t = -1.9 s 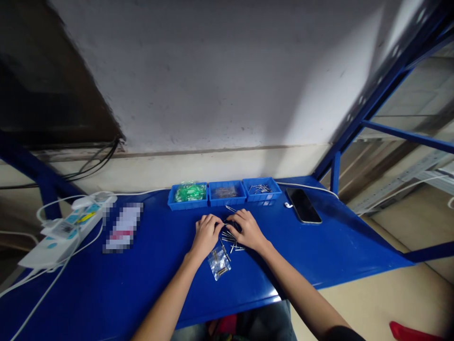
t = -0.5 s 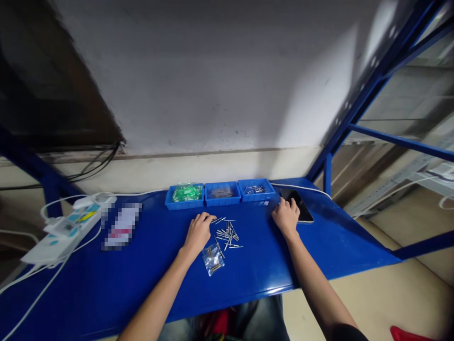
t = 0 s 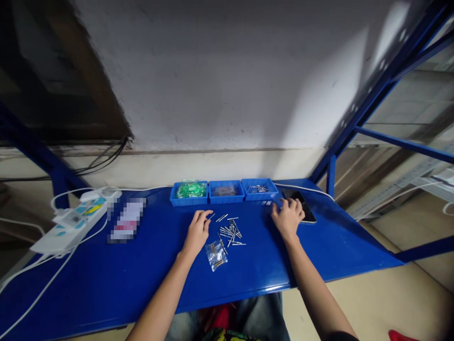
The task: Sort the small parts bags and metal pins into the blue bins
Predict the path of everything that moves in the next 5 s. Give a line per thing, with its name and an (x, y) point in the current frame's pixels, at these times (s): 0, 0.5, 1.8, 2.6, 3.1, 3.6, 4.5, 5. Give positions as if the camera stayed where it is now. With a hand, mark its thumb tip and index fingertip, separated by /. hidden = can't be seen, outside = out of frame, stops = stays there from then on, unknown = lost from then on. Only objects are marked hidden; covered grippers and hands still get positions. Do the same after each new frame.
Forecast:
metal pin: (210, 215) (216, 215) (219, 222) (217, 219) (257, 187) hidden hidden hidden
metal pin: hidden hidden hidden hidden (221, 215) (220, 218) (223, 218) (259, 190)
left hand: (208, 220)/(213, 213) (205, 218)/(211, 217) (215, 219)/(216, 219) (211, 217)/(214, 222) (216, 222)/(218, 216) (215, 218)/(216, 217) (217, 216)/(219, 220) (224, 221)/(224, 219)
right hand: (280, 205)/(285, 201) (292, 207)/(304, 206) (226, 222)/(225, 218) (219, 220)/(217, 217) (256, 194)/(257, 189) (228, 215)/(227, 209) (224, 220)/(224, 220) (254, 191)/(259, 188)

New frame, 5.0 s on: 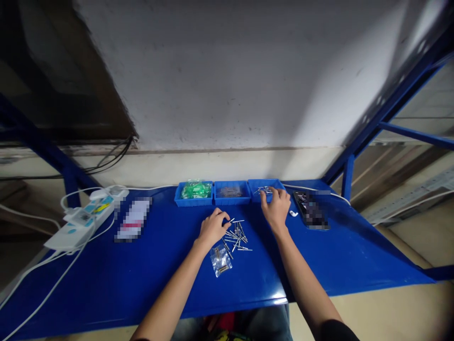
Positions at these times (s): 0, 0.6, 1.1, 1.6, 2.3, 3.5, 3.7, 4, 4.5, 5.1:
metal pin: (231, 221) (226, 218) (227, 215) (228, 210) hidden hidden hidden hidden hidden hidden
left hand: (229, 223)/(229, 221) (221, 214)/(222, 223) (224, 216)/(224, 215) (223, 214)/(225, 217) (233, 224)/(234, 222) (228, 219)/(231, 222) (229, 220)/(232, 223) (228, 219)/(231, 221) (228, 217)/(230, 220) (227, 213)/(226, 224)
right hand: (262, 193)/(266, 190) (230, 219)/(227, 218) (231, 216)/(230, 219) (238, 211)/(237, 211) (299, 208)/(310, 205) (309, 211)/(317, 206) (306, 208)/(314, 203) (306, 207)/(315, 202) (305, 223)/(315, 215) (235, 225)/(233, 221)

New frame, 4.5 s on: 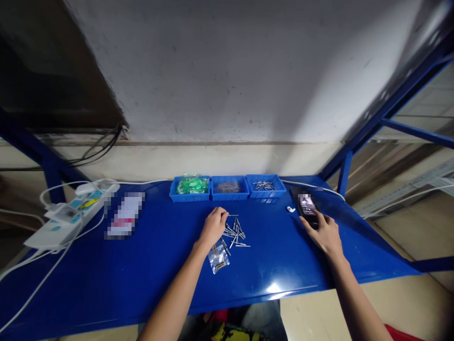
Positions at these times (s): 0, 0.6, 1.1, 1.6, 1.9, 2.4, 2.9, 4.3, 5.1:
metal pin: (233, 216) (227, 217) (226, 211) (228, 207) hidden hidden hidden hidden hidden
metal pin: hidden hidden hidden hidden hidden hidden hidden (226, 215) (235, 203)
left hand: (226, 213)/(228, 217) (224, 209)/(223, 221) (223, 211)/(225, 211) (223, 210)/(227, 216) (218, 219)/(226, 219) (220, 211)/(223, 216) stops
right hand: (301, 219)/(311, 211) (233, 222)/(231, 218) (231, 213)/(226, 213) (239, 206)/(237, 207) (267, 190)/(277, 183) (228, 217)/(225, 214) (231, 214)/(230, 215) (230, 217)/(228, 217) (243, 208)/(240, 211)

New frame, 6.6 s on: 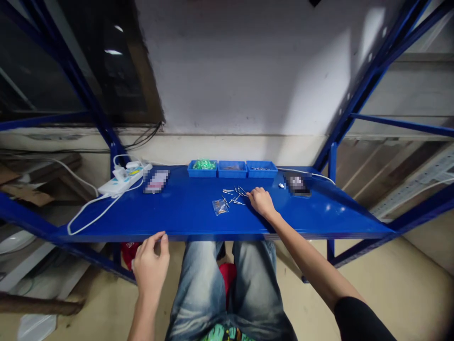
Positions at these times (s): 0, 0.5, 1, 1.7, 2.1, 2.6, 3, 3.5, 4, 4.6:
metal pin: hidden (230, 178) (223, 176) (252, 165) hidden hidden hidden hidden hidden hidden
metal pin: hidden hidden hidden (228, 190) (226, 188) (223, 186) (225, 182) (236, 167) hidden hidden
left hand: (165, 236)/(165, 233) (228, 181)/(230, 181) (222, 173)/(222, 182) (225, 190)/(226, 189) (221, 186)/(223, 188) (221, 181)/(219, 189) (223, 182)/(223, 186) (222, 183)/(226, 184) (220, 181)/(220, 187) (221, 180)/(221, 184)
right hand: (248, 193)/(251, 198) (231, 174)/(232, 187) (225, 178)/(225, 179) (257, 167)/(256, 169) (233, 184)/(231, 180) (226, 187)/(227, 187) (228, 182)/(228, 184) (240, 168)/(239, 170) (225, 184)/(225, 181) (226, 180)/(229, 185)

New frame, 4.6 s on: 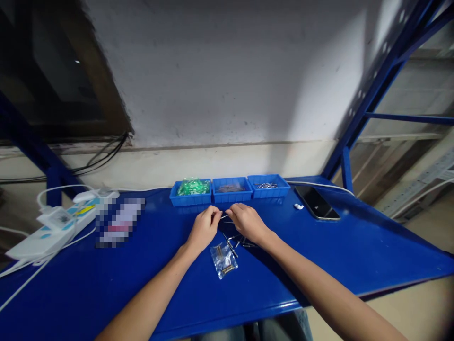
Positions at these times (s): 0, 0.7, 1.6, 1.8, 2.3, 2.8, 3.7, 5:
blue bin of metal pins: (269, 187) (269, 187) (269, 187) (268, 184) (274, 196) (274, 199) stops
metal pin: hidden (231, 217) (263, 180) hidden hidden hidden hidden hidden
metal pin: hidden hidden (236, 236) (232, 230) (223, 224) (226, 218) (225, 213) hidden
left hand: (220, 212)/(221, 217) (226, 217)/(227, 221) (234, 227)/(232, 223) (231, 229)/(231, 233) (223, 224)/(226, 226) (221, 216)/(223, 216) (221, 211)/(222, 220) (221, 213)/(226, 222)
right hand: (227, 211)/(232, 218) (244, 201)/(243, 196) (265, 183)/(266, 182) (266, 191)/(271, 188) (275, 200)/(276, 200) (250, 202)/(250, 201) (231, 211)/(230, 215) (256, 182)/(250, 181)

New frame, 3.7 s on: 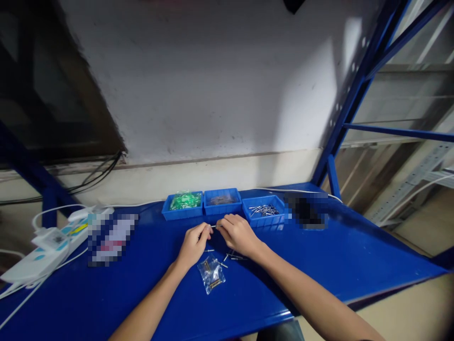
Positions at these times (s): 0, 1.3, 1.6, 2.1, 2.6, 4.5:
blue bin of metal pins: (266, 211) (266, 211) (266, 211) (263, 206) (256, 193) (257, 198)
metal pin: (211, 251) (211, 251) (211, 251) (211, 246) (211, 241) hidden
left hand: (210, 226)/(212, 234) (211, 227)/(216, 235) (214, 227)/(218, 238) (217, 242)/(220, 241) (208, 240)/(207, 245) (216, 291)/(216, 270)
right hand: (219, 226)/(219, 228) (248, 192)/(243, 191) (248, 194)/(239, 191) (252, 214)/(256, 218) (246, 198)/(246, 198) (229, 226)/(225, 224)

